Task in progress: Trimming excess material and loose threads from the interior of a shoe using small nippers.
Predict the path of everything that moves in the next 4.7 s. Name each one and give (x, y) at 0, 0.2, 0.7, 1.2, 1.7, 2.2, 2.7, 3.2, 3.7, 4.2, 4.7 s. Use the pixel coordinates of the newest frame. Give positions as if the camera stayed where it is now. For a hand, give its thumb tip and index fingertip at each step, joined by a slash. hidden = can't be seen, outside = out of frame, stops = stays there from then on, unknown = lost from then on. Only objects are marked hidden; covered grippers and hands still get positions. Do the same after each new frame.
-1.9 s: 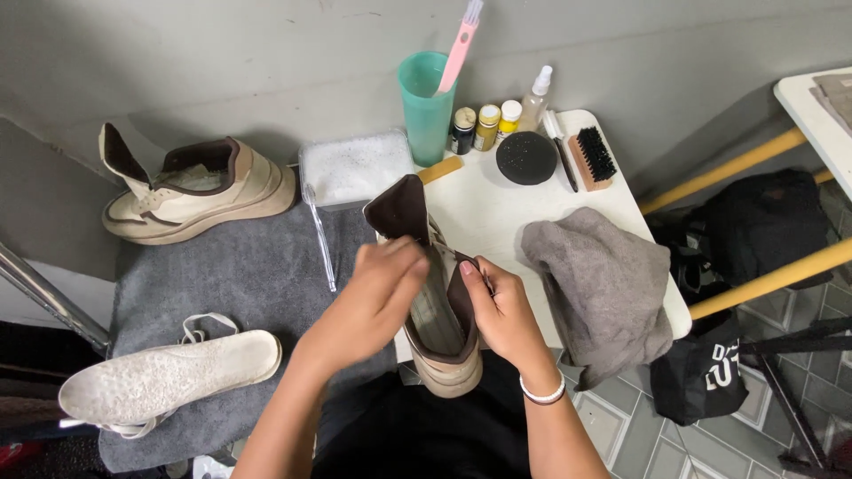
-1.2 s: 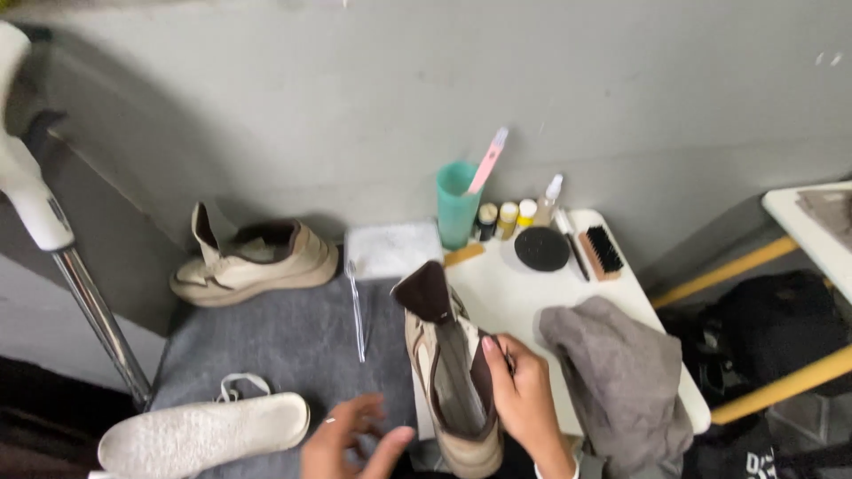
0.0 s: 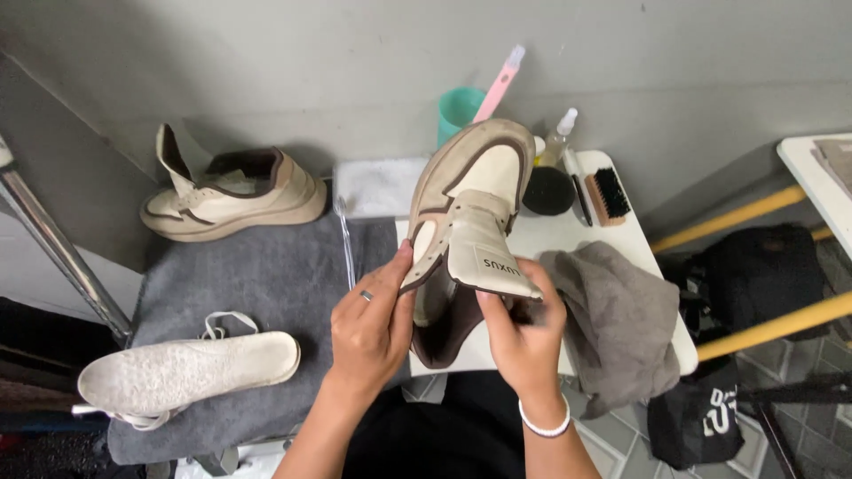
beige and brown sneaker: (466, 239) (469, 245) (455, 249) (467, 243) (468, 247) (472, 249) (456, 259) (450, 266) (447, 272) (448, 272) (437, 268)
small black thread nippers: (528, 311) (541, 303) (538, 318) (543, 329) (541, 330) (549, 321) (534, 327) (504, 353) (527, 321) (527, 327) (538, 366)
left hand: (404, 286)/(406, 253) (415, 281)/(413, 252) (423, 332)/(433, 337) (489, 378)/(470, 303) (443, 358)/(449, 311) (473, 374)/(446, 344) (415, 313)/(421, 259) (401, 302)/(403, 272) (393, 308)/(403, 282) (391, 312)/(405, 282) (376, 319)/(392, 301)
right hand: (489, 284)/(492, 270) (506, 269)/(490, 291) (502, 280)/(494, 305) (508, 288)/(495, 298) (504, 290)/(490, 296) (514, 282)/(499, 289) (502, 293)/(485, 294) (470, 322)/(469, 316) (494, 287)/(498, 278) (500, 274)/(493, 263) (496, 341)/(513, 367)

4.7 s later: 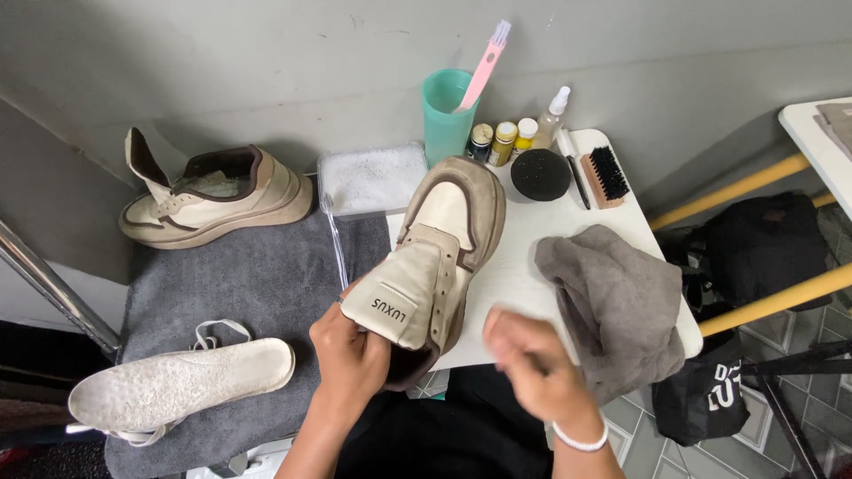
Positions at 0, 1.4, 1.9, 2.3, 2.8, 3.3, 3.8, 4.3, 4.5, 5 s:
small black thread nippers: (537, 363) (491, 369) (476, 382) (467, 372) (453, 354) (454, 322) (497, 298) (489, 268) (496, 267) (503, 231)
left hand: (368, 320)/(384, 300) (396, 312)/(404, 275) (380, 318)/(410, 281) (376, 297)/(388, 267) (394, 303)/(417, 273) (393, 304)/(406, 276) (398, 302)/(411, 276) stops
right hand: (491, 339)/(510, 364) (443, 342)/(489, 283) (471, 319)/(451, 303) (470, 306)/(448, 295) (479, 325)/(437, 297) (452, 269)/(425, 246) (460, 263)/(449, 259) (461, 227)/(453, 221) (468, 229)/(461, 221) (501, 245)/(498, 210)

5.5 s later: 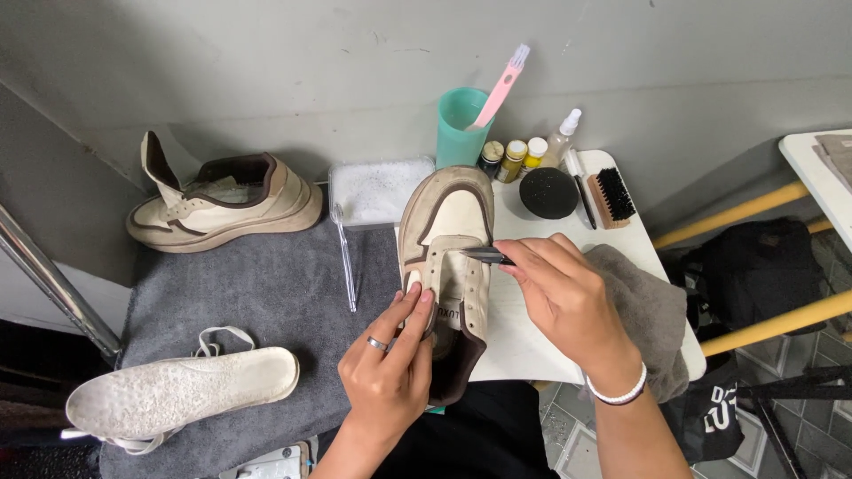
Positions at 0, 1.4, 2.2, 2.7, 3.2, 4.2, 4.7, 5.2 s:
right hand: (513, 263)/(498, 243) (504, 256)/(489, 245) (503, 260)/(490, 244) (503, 259)/(487, 243) (497, 256)/(483, 242) (497, 260)/(487, 243) (496, 257)/(481, 242) (492, 257)/(480, 242)

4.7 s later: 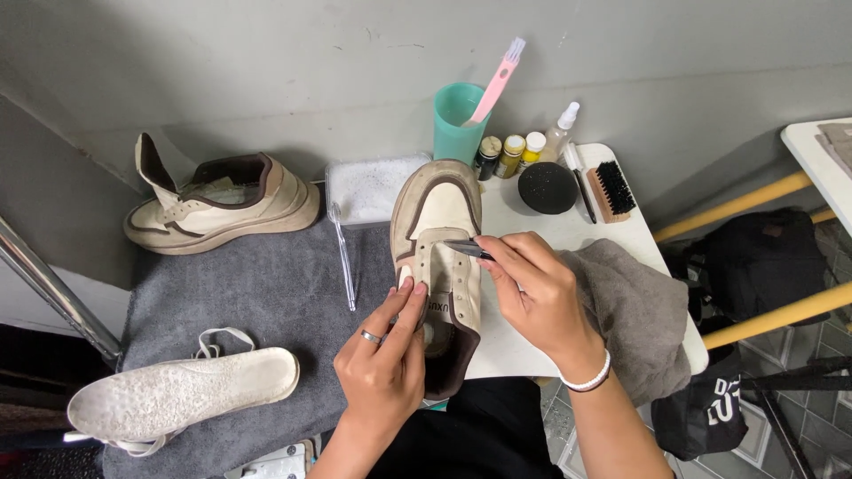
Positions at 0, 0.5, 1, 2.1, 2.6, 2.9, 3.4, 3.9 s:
beige and brown sneaker: (437, 274) (437, 275) (437, 275) (438, 277) (438, 277) (438, 281) (438, 282) (431, 295)
small black thread nippers: (470, 249) (469, 249) (469, 248) (493, 269) (469, 310) (498, 261) (542, 285) (525, 273)
left hand: (401, 317)/(422, 291) (401, 317)/(423, 291) (401, 319)/(422, 291) (400, 322)/(422, 294) (416, 320)/(431, 299) (421, 324)/(436, 307) (415, 325)/(430, 312) (403, 337)/(403, 335)
right hand: (493, 255)/(478, 240) (490, 255)/(476, 240) (489, 251)/(474, 238) (478, 265)/(454, 246) (467, 299)/(427, 287) (456, 285)/(478, 254) (501, 276)/(521, 299) (507, 240)/(489, 210)

